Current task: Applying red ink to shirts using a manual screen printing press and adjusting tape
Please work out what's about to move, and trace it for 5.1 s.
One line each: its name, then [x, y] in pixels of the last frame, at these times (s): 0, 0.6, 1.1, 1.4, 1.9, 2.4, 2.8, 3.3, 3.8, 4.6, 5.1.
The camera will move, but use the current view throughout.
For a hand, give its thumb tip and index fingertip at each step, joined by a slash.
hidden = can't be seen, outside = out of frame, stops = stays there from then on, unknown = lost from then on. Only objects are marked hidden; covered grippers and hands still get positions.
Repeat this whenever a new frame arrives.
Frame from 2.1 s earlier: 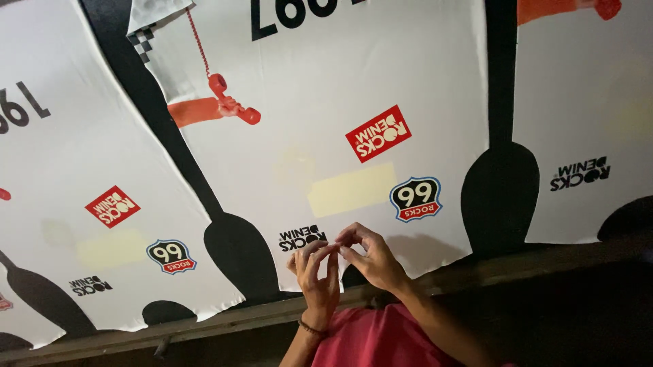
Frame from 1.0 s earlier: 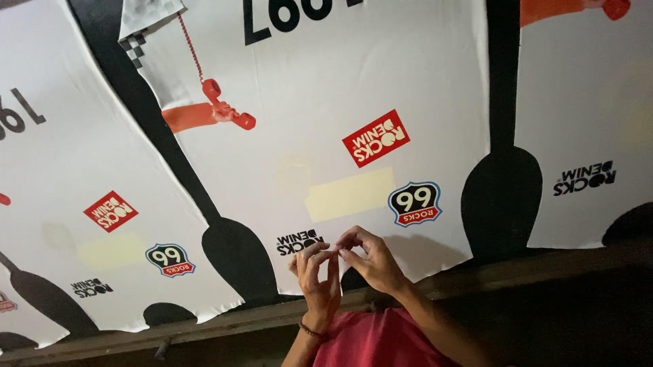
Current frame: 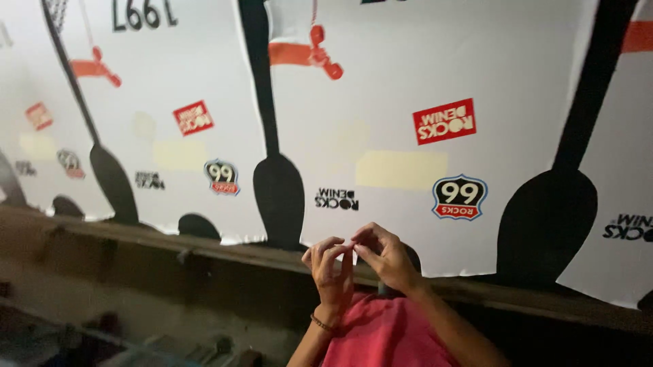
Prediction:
small crumpled piece of tape: [353, 245] [349, 257] [349, 250] [348, 242] [339, 236] [345, 227] [343, 228] [344, 226] stops
left hand: [349, 247]/[349, 248] [347, 263]/[345, 259] [346, 257]/[344, 251] [346, 248]/[346, 240] [337, 238]/[335, 240] [342, 229]/[342, 228] stops
right hand: [357, 246]/[352, 241] [353, 257]/[351, 256] [353, 252]/[352, 252] [351, 243]/[350, 244] [342, 235]/[340, 234] [348, 230]/[347, 227] [344, 226]/[343, 226] [348, 227]/[347, 227] stops

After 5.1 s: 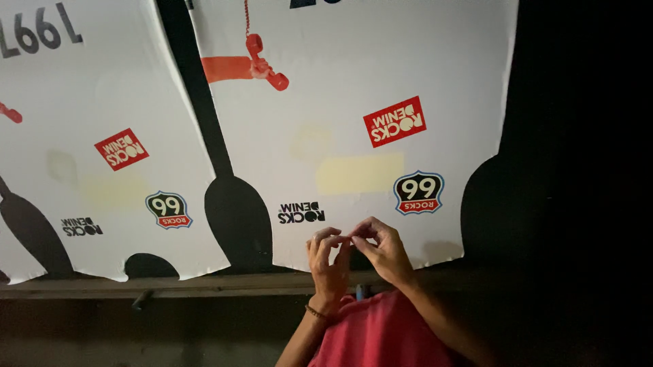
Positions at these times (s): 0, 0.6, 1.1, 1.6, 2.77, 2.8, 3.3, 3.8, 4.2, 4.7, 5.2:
small crumpled piece of tape: [351, 238] [352, 239] [349, 255] [340, 270] [337, 310] [336, 310] [329, 311] [328, 307] [327, 296] [328, 290] [329, 285]
left hand: [347, 240]/[347, 240] [348, 242]/[349, 240] [343, 259]/[345, 259] [338, 276]/[338, 271] [335, 319]/[335, 315] [334, 320]/[334, 316] [327, 321]/[327, 320] [328, 317]/[327, 319] [322, 305]/[321, 300] [328, 295]/[327, 298] [331, 289]/[325, 292]
right hand: [352, 237]/[352, 236] [352, 239]/[351, 239] [351, 257]/[351, 257] [345, 271]/[343, 272] [342, 308]/[333, 308] [340, 308]/[332, 309] [335, 310]/[324, 312] [334, 305]/[324, 306] [329, 298]/[319, 299] [331, 291]/[321, 291] [331, 285]/[325, 286]

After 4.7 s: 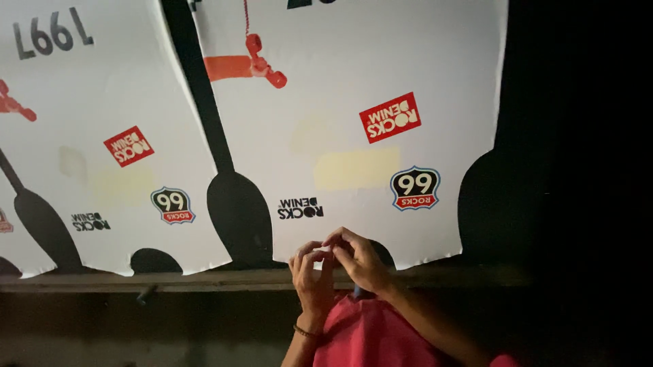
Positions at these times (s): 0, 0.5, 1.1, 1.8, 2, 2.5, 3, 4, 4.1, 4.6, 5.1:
small crumpled piece of tape: [331, 248] [332, 243] [302, 271] [254, 313] [236, 315] [195, 313] [198, 308] [188, 308] [187, 310] [176, 315] [227, 286]
left hand: [329, 254]/[329, 256] [333, 247]/[328, 248] [282, 277]/[293, 289] [236, 333]/[241, 327] [229, 330]/[233, 325] [195, 324]/[196, 320] [187, 321]/[189, 317] [179, 340]/[178, 328] [179, 340]/[178, 328] [178, 344]/[178, 334] [210, 316]/[211, 306]
right hand: [334, 247]/[324, 247] [334, 242]/[328, 243] [305, 267]/[301, 270] [257, 308]/[255, 313] [242, 309]/[237, 315] [199, 304]/[195, 312] [204, 300]/[198, 307] [191, 305]/[187, 310] [188, 307]/[186, 312] [179, 313]/[177, 317] [229, 287]/[226, 289]

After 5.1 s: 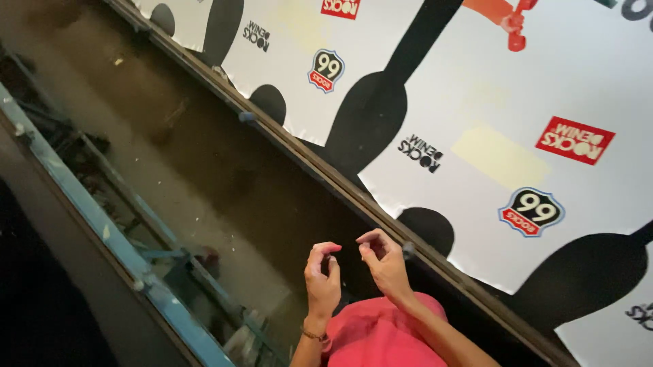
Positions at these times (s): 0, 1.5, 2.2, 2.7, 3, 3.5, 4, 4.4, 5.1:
small crumpled piece of tape: [361, 244] [450, 254] [460, 231] [449, 220] [449, 216] [447, 209] [437, 212] [436, 225] [412, 258]
left hand: [331, 257]/[339, 250] [413, 262]/[433, 256] [429, 215]/[445, 222] [417, 204]/[435, 209] [418, 198]/[435, 203] [414, 192]/[431, 197] [405, 212]/[421, 211] [407, 223]/[421, 225] [377, 268]/[393, 259]
right hand: [362, 246]/[359, 246] [456, 254]/[450, 253] [466, 231]/[460, 229] [454, 220]/[450, 214] [455, 217]/[451, 211] [452, 208]/[444, 203] [439, 216]/[434, 211] [439, 226]/[434, 222] [415, 258]/[411, 257]

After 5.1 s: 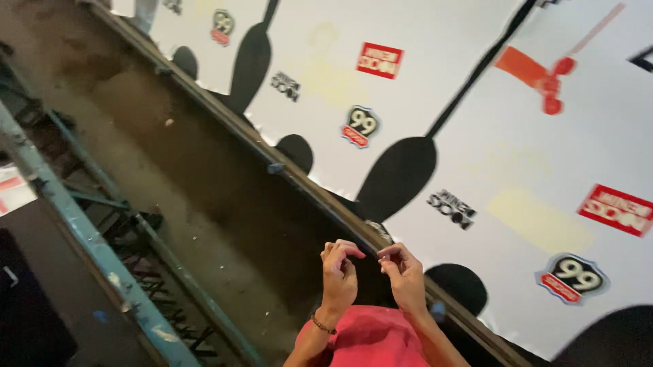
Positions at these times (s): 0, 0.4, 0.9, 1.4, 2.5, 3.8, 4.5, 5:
small crumpled piece of tape: [381, 260] [349, 278] [347, 310] [332, 296] [270, 224] [342, 169] [338, 168] [335, 167]
left hand: [347, 269]/[362, 260] [314, 299]/[327, 289] [323, 336]/[331, 323] [309, 310]/[313, 305] [237, 229]/[242, 223] [312, 159]/[317, 158] [314, 152]/[316, 152] [307, 154]/[308, 156]
right hand: [384, 259]/[380, 259] [354, 281]/[347, 277] [350, 309]/[344, 309] [334, 295]/[330, 298] [274, 226]/[268, 224] [345, 170]/[343, 168] [340, 167]/[343, 166] [335, 168]/[338, 167]

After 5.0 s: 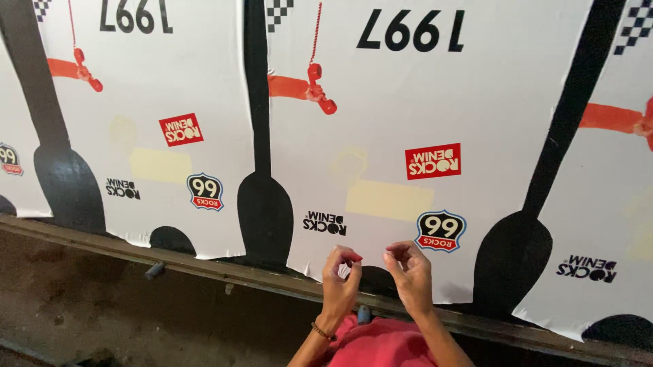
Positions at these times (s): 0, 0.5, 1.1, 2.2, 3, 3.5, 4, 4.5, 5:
small crumpled piece of tape: [386, 253] [387, 254] [394, 242] [389, 247] [343, 300] outside outside [174, 345] [150, 324]
left hand: [356, 261]/[360, 264] [362, 262]/[365, 267] [372, 249]/[377, 251] [365, 253]/[370, 256] [311, 327]/[313, 324] outside outside outside [112, 352]/[111, 354]
right hand: [386, 255]/[388, 251] [387, 255]/[389, 252] [395, 244]/[394, 245] [391, 248]/[388, 247] [345, 300]/[344, 298] outside outside [175, 344]/[175, 345] [150, 323]/[150, 322]

